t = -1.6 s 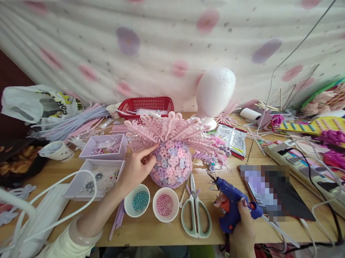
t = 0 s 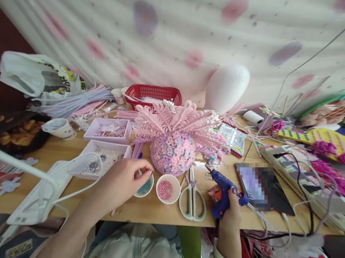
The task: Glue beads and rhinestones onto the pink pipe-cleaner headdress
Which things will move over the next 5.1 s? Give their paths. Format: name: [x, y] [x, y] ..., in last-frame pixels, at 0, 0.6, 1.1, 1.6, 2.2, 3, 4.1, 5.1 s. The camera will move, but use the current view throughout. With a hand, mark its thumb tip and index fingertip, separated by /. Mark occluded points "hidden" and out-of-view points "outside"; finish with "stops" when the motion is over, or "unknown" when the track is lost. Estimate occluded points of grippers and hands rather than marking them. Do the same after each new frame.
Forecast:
blue hot glue gun: [224, 188] [226, 188] [226, 188] [228, 177] [213, 148] [221, 151] [241, 174] [234, 172]
small pink bead: hidden hidden hidden hidden [174, 158] [178, 141] hidden hidden
left hand: [152, 169]/[154, 175] [166, 192]/[167, 200] [163, 191]/[166, 203] [162, 180]/[172, 187] [169, 156]/[171, 162] [172, 142]/[175, 143] [184, 137]/[188, 135] [184, 142]/[185, 135]
right hand: [229, 187]/[217, 190] [229, 188]/[214, 191] [231, 187]/[215, 191] [232, 176]/[217, 183] [209, 145]/[204, 157] [218, 149]/[212, 163] [246, 172]/[225, 177] [237, 171]/[219, 176]

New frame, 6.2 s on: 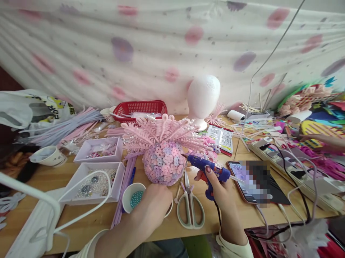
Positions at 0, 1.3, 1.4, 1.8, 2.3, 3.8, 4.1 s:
blue hot glue gun: [207, 168] [186, 159] [187, 159] [188, 159] [198, 162] [207, 165] [207, 164]
small pink bead: hidden hidden hidden [147, 160] [161, 148] hidden hidden
left hand: [157, 207]/[164, 209] [138, 165]/[136, 174] [139, 165]/[133, 177] [142, 160]/[146, 163] [156, 149]/[160, 151] [161, 155]/[168, 150] [146, 151]/[156, 148]
right hand: [205, 165]/[199, 179] [183, 159]/[187, 176] [183, 159]/[188, 175] [183, 159]/[188, 172] [194, 160]/[193, 174] [207, 162]/[200, 175] [206, 163]/[199, 175]

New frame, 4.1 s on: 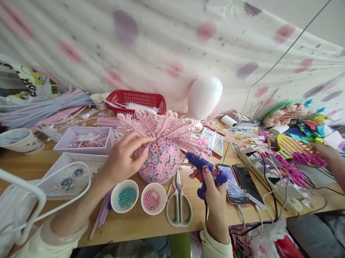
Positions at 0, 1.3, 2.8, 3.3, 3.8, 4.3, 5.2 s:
blue hot glue gun: [204, 167] [177, 164] [213, 182] [212, 182] [211, 181] [209, 181] [205, 179]
left hand: [144, 148]/[154, 145] [128, 193]/[136, 197] [151, 145]/[157, 138] [153, 146]/[159, 141] [147, 155]/[153, 150] [149, 157]/[155, 147] [149, 158]/[156, 148]
right hand: [204, 166]/[194, 177] [170, 164]/[174, 178] [218, 180]/[202, 186] [217, 180]/[201, 187] [215, 180]/[201, 187] [214, 181]/[200, 187] [209, 178]/[197, 184]

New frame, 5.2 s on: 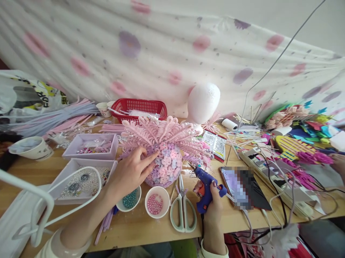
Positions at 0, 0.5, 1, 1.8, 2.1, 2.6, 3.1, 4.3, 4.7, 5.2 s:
blue hot glue gun: [208, 182] [207, 177] [195, 167] [199, 168] [205, 170] [213, 174] stops
small teal bead: hidden hidden hidden hidden hidden [164, 168] [177, 154] hidden hidden hidden
left hand: [151, 162]/[159, 152] [150, 161]/[158, 149] [129, 190]/[133, 199] [119, 196]/[127, 201] [120, 194]/[126, 202] [159, 164]/[159, 170] [174, 150]/[175, 152] [172, 159]/[176, 152] [167, 154]/[167, 162] [170, 163]/[168, 169]
right hand: [211, 180]/[199, 188] [209, 175]/[198, 183] [195, 166]/[191, 181] [200, 168]/[192, 181] [210, 170]/[203, 177] [219, 174]/[203, 181] [219, 176]/[200, 180] [216, 176]/[199, 182] [212, 173]/[201, 180] [216, 173]/[204, 180]

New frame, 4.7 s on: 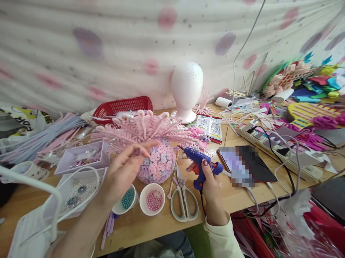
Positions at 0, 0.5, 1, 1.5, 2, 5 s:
blue hot glue gun: [201, 160] [203, 160] [205, 160] [210, 162] [208, 162] [201, 184]
left hand: [144, 151]/[147, 160] [156, 158]/[155, 165] [161, 151]/[164, 157] [165, 140]/[164, 146] [49, 114]/[49, 147] [78, 205]/[76, 234]
right hand: [202, 159]/[195, 168] [206, 157]/[197, 167] [209, 159]/[196, 167] [214, 161]/[201, 168] [213, 162]/[199, 169] [207, 184]/[196, 193]

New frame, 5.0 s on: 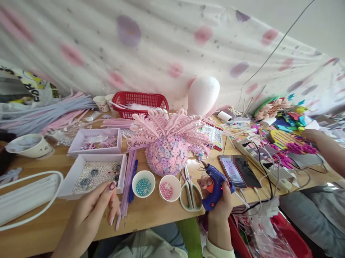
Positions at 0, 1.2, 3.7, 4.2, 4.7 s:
blue hot glue gun: [217, 180] [219, 179] [217, 178] [206, 158] [166, 139]
small pink bead: hidden hidden hidden [147, 174] [135, 171]
left hand: [114, 184]/[109, 210] [124, 168]/[126, 161] unknown
right hand: [224, 180]/[210, 187] [224, 178]/[212, 183] [222, 177]/[210, 184] [200, 157]/[199, 165] [160, 141]/[175, 153]

